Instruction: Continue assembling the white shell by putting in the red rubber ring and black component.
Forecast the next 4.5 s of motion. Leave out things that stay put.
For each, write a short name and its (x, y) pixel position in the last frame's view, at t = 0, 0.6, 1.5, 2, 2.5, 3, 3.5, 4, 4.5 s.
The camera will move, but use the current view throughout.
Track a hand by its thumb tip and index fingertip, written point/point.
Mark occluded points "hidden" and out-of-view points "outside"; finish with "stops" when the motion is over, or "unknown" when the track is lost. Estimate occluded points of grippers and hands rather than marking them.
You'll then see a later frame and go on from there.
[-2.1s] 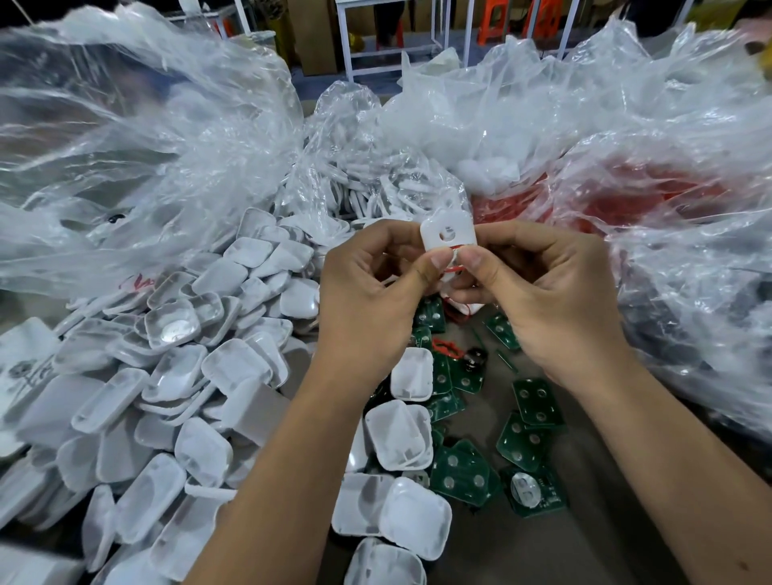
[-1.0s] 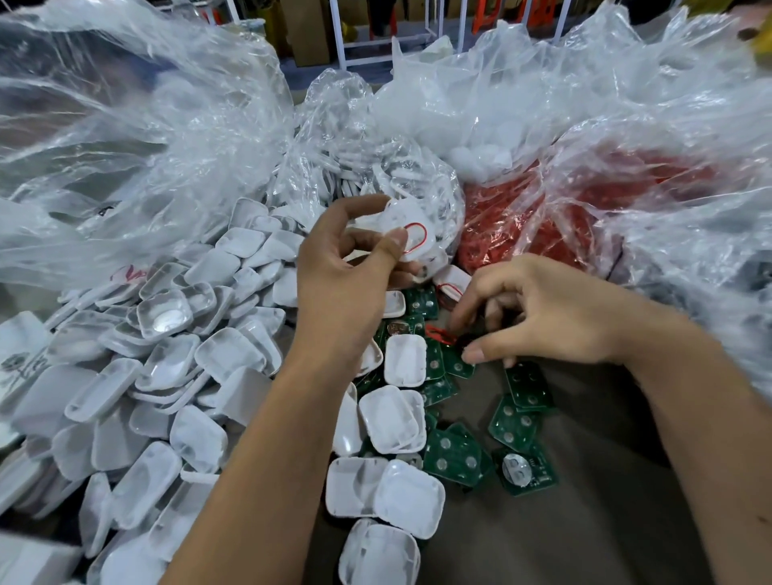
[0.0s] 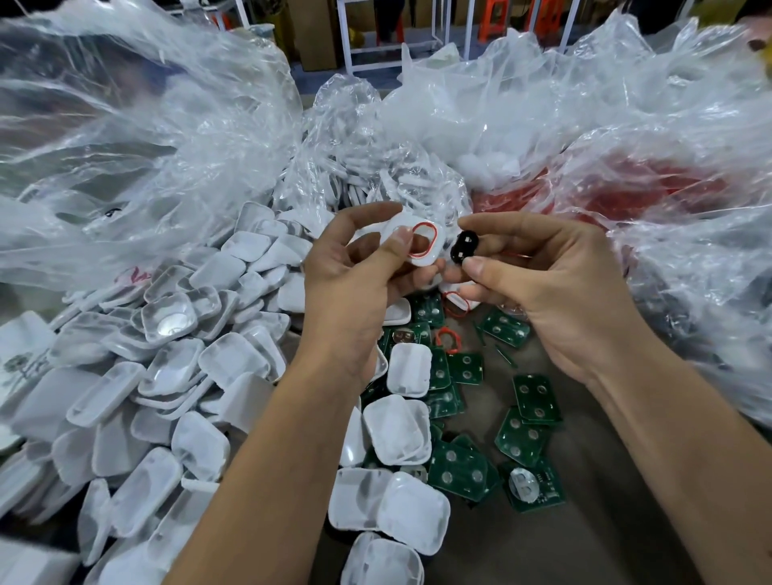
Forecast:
white plastic shell with holes: (414, 238) (436, 246) (443, 258) (451, 251) (444, 249) (453, 243) (463, 246) (460, 245) (457, 240)
red rubber ring: (421, 239) (446, 252) (452, 265) (458, 259) hidden hidden hidden hidden hidden
black oval component: (464, 246) (445, 253) (451, 265) (457, 259) hidden hidden hidden hidden (461, 250)
left hand: (403, 235)/(400, 218) (437, 240)/(433, 207) (437, 250)/(432, 239) (442, 246)/(433, 233) (428, 237)/(439, 236) (440, 236)/(450, 237) (457, 244)/(474, 246) (453, 241)/(472, 239) (442, 242)/(464, 223)
right hand: (463, 265)/(464, 225) (471, 253)/(455, 249) (471, 256)/(462, 242) (474, 246)/(481, 229) (447, 260)/(456, 235) (458, 253)/(470, 223) (491, 221)/(483, 214) (495, 218)/(475, 217) (512, 249)/(478, 246)

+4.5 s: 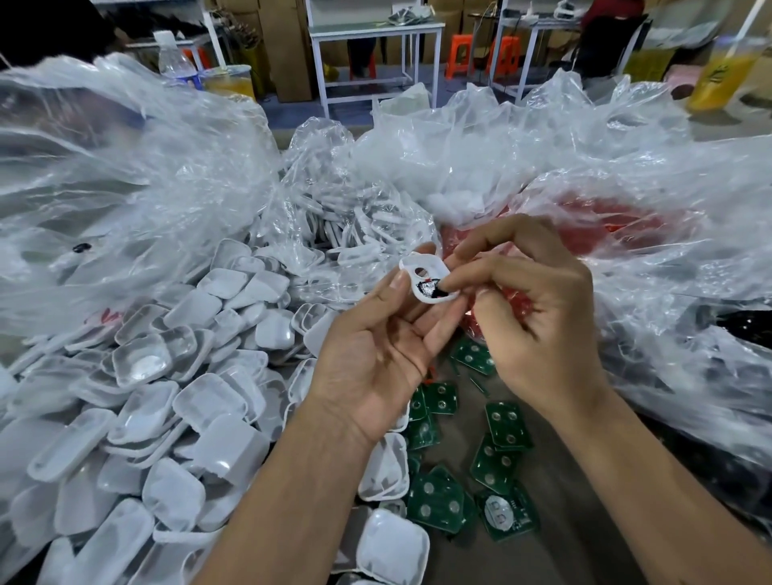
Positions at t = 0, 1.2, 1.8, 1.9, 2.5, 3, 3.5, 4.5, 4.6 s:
white plastic shell with holes: (428, 277) (425, 269) (433, 272) (432, 267) (437, 255) (483, 202) (464, 209) (372, 247) (372, 247)
red rubber ring: hidden hidden hidden hidden (444, 268) (487, 211) (468, 219) hidden hidden
black oval component: (432, 288) (430, 281) (436, 287) (434, 284) (444, 268) (487, 211) (468, 219) (378, 257) (377, 257)
left hand: (414, 280)/(434, 260) (420, 279)/(440, 229) (423, 285)/(432, 244) (427, 280)/(434, 239) (434, 268)/(440, 236) (477, 205)/(478, 194) (457, 214)/(462, 200) (355, 248)/(375, 234) (354, 247)/(376, 234)
right hand: (479, 285)/(447, 283) (444, 262)/(427, 302) (438, 273)/(430, 305) (437, 273)/(434, 307) (464, 160)/(485, 210) (610, 149)/(605, 163) (587, 146)/(590, 142) (417, 290)/(439, 281) (415, 278)/(423, 270)

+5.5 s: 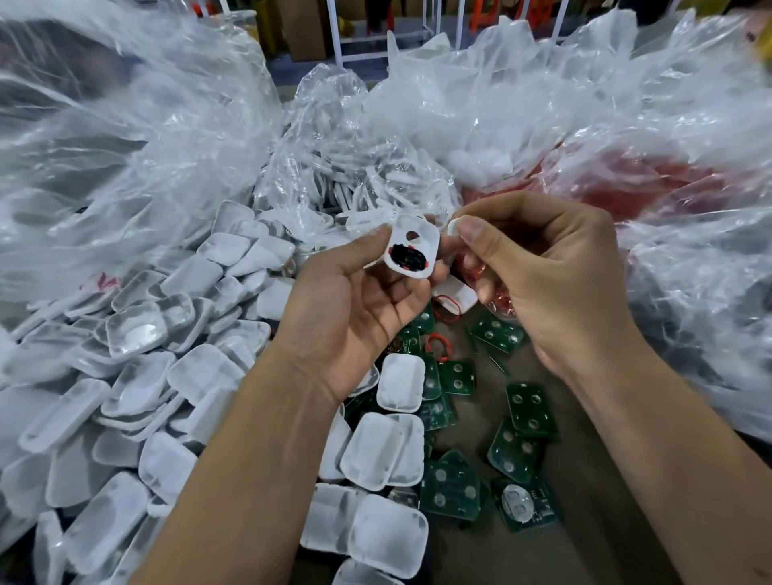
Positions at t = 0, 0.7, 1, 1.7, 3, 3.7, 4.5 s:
white plastic shell with holes: (413, 246) (434, 271) (434, 270) (436, 274) (436, 278) (442, 275) (431, 260)
black oval component: (408, 258) (431, 280) (431, 280) (433, 282) (433, 287) (439, 286) (429, 270)
small white button: (454, 227) (438, 257) (438, 258) (441, 262) (440, 264) (446, 261) (427, 250)
left hand: (394, 234)/(426, 238) (418, 252)/(437, 251) (419, 254)/(441, 261) (422, 258)/(442, 266) (421, 262)/(444, 268) (427, 262)/(452, 267) (423, 253)/(440, 253)
right hand: (461, 227)/(461, 223) (445, 252)/(445, 251) (440, 253)/(447, 251) (447, 256)/(448, 258) (439, 263)/(446, 264) (445, 255)/(460, 254) (465, 253)/(430, 240)

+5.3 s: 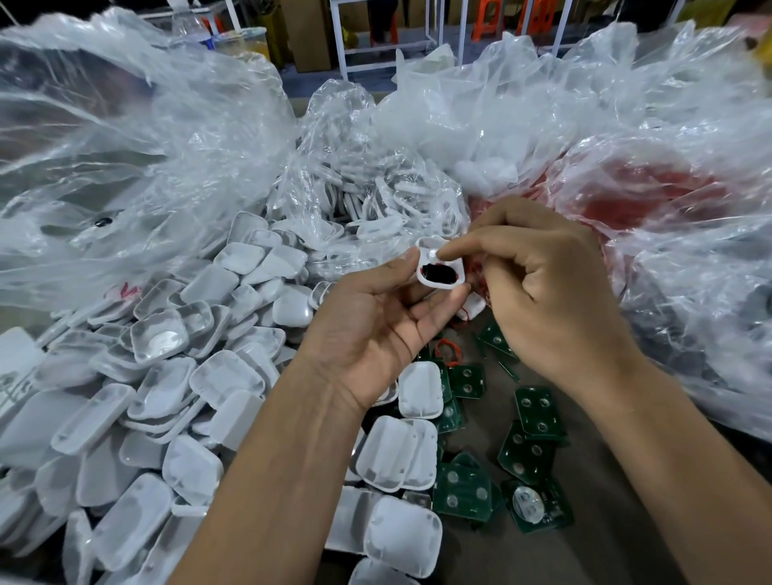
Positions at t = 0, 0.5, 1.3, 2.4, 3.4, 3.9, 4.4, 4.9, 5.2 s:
white plastic shell with holes: (440, 264) (431, 244) (416, 242) (396, 234) (462, 247) (460, 244) (466, 246) (465, 248) (447, 265)
black oval component: (439, 274) (431, 254) (417, 250) (397, 243) (470, 257) (470, 253) (474, 259) (466, 261) (463, 271)
small white button: (437, 255) (429, 237) (414, 235) (393, 226) hidden hidden hidden hidden hidden
translucent silicone pad: hidden hidden hidden (459, 242) (464, 225) (465, 237) (466, 244) (465, 247) (447, 261)
left hand: (430, 258)/(447, 258) (417, 245)/(446, 236) (406, 244)/(440, 232) (383, 236)/(405, 218) (450, 260)/(446, 219) (449, 258)/(448, 216) (452, 259)/(452, 217) (430, 249)/(436, 255) (442, 277)/(440, 278)
right hand: (494, 251)/(447, 248) (511, 146)/(490, 139) (516, 80)/(509, 88) (503, 211)/(469, 241) (490, 228)/(500, 224) (482, 226)/(492, 225) (475, 236)/(494, 239) (475, 249)/(490, 259) (460, 265)/(475, 279)

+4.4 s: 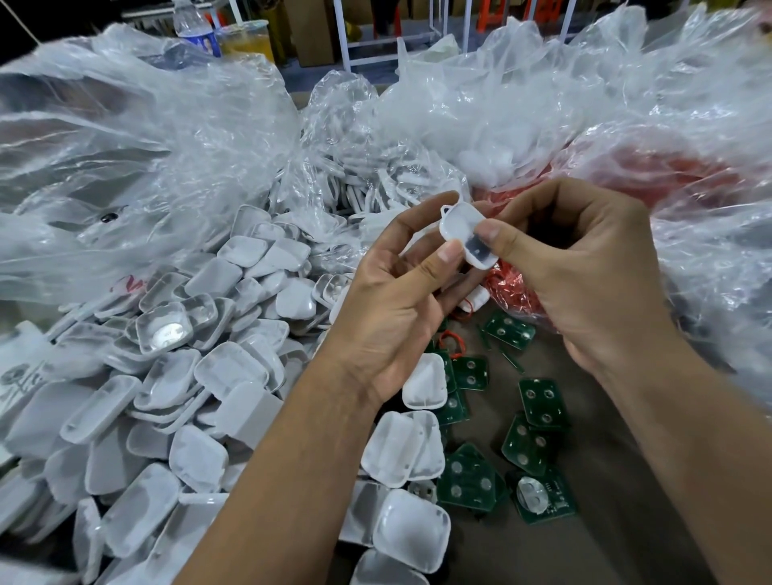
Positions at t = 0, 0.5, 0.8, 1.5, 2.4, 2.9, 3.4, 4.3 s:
white plastic shell with holes: (469, 235) (469, 238) (451, 256) (457, 276) (456, 277) (458, 264) (449, 266) (466, 247)
black oval component: (478, 248) (470, 251) (467, 262) (460, 285) (459, 289) (463, 274) (455, 275) (475, 255)
translucent silicone pad: (469, 234) (469, 237) (451, 252) (457, 275) (456, 277) (458, 264) (449, 266) (466, 247)
left hand: (456, 249)/(456, 206) (433, 240)/(439, 245) (446, 267)/(443, 269) (440, 280)/(443, 287) (446, 264)/(443, 282) (442, 262)/(448, 257) (437, 260)/(436, 264) (463, 260)/(478, 236)
right hand: (478, 225)/(498, 228) (479, 239)/(494, 249) (464, 256)/(479, 270) (470, 251)/(477, 268) (469, 258)/(474, 273) (469, 229)/(465, 265) (430, 290)/(443, 261) (459, 261)/(458, 247)

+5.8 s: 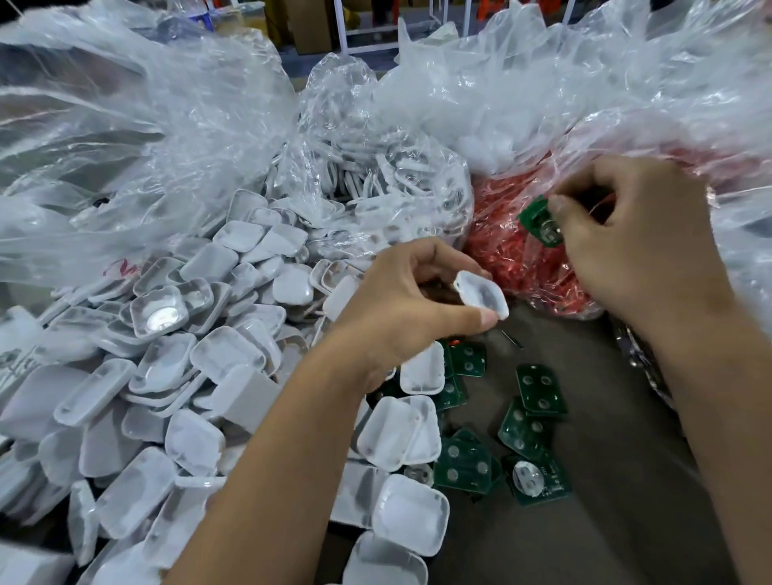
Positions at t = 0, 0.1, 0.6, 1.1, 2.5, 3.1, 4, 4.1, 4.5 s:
white plastic shell with holes: (481, 296) (489, 310) (473, 314) stops
translucent silicone pad: (481, 294) (489, 309) (473, 314) stops
green circuit board: (544, 221) (543, 221) (497, 245) (481, 259) (461, 247) (497, 208) (500, 211) (492, 215) (480, 218)
left hand: (490, 324)/(473, 282) (501, 334)/(485, 291) (478, 310)/(463, 275) (458, 272)/(456, 263) (430, 223)/(428, 260) (457, 237)/(468, 268) (486, 332)/(461, 288) stops
right hand: (552, 199)/(545, 203) (554, 198)/(547, 202) (504, 221)/(502, 233) (473, 227)/(476, 249) (463, 211)/(470, 252) (509, 176)/(500, 214) (509, 207)/(490, 200) (501, 213)/(498, 205) (486, 222)/(481, 201)

